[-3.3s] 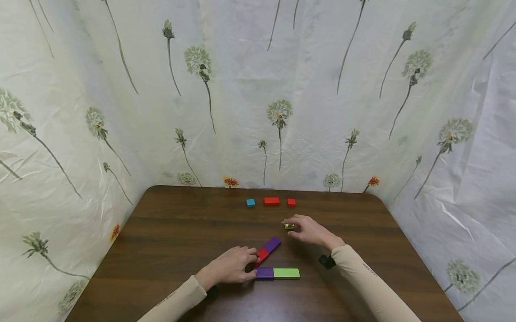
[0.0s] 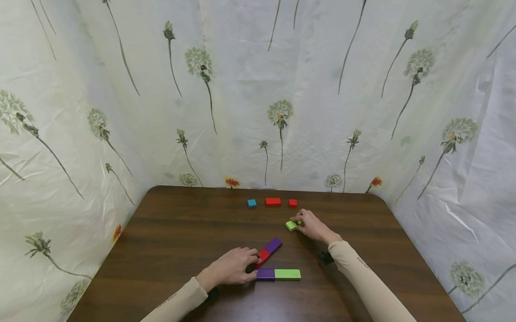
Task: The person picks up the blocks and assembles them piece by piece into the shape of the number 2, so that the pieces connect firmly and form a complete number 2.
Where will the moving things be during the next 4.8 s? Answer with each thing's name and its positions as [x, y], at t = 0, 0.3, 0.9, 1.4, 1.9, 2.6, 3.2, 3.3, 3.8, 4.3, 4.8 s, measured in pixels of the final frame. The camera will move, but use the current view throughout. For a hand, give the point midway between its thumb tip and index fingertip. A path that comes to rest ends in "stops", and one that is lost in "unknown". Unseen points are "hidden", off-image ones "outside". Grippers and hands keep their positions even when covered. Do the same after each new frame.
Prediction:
small lime green square block: [291, 225] [289, 226] [290, 227] [289, 228] [285, 230] [282, 233] stops
right hand: [302, 221] [300, 222] [299, 221] [298, 222] [294, 225] [291, 229] [289, 230] [289, 230] [288, 230] [289, 228] [291, 225]

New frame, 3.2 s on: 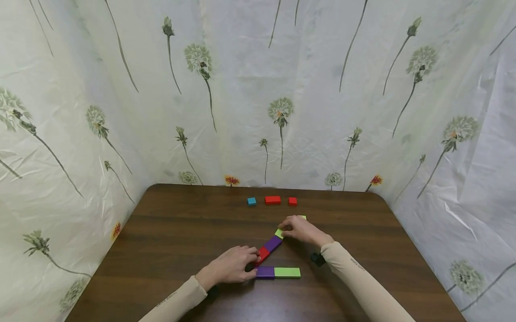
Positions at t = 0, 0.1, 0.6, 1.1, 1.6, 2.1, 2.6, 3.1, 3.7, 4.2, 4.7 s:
right hand: [289, 229] [289, 229] [288, 228] [289, 226] [291, 223] [300, 219] [308, 214] stops

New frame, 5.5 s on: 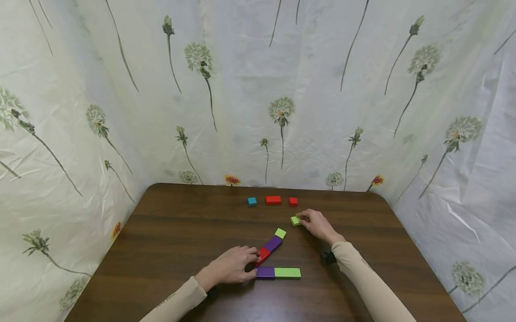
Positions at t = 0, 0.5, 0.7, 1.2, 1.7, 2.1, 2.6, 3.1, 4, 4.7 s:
small lime green square block: [295, 220] [290, 221] [289, 223] [285, 224] stops
right hand: [306, 217] [300, 219] [299, 220] [296, 221] [294, 221] [293, 222] [293, 221] [293, 222] [300, 210] [307, 204]

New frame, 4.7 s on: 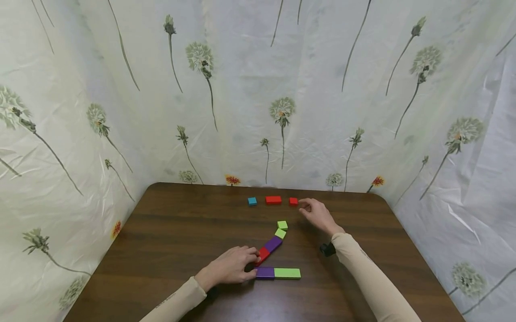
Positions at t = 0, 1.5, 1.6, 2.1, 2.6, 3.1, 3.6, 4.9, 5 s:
small red square block: [293, 201] [293, 201] [293, 201] [293, 201] [293, 201] [294, 204] [293, 205] [285, 212] [284, 212]
right hand: [307, 204] [306, 198] [305, 198] [304, 198] [304, 198] [304, 200] [304, 201] [296, 209] [296, 209]

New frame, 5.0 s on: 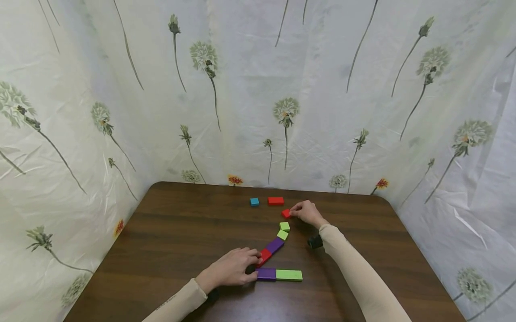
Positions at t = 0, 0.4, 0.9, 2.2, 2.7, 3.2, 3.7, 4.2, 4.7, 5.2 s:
right hand: [299, 210] [296, 211] [294, 213] [292, 215] [293, 213] [294, 212] [296, 211] [295, 211] [292, 212] [290, 221]

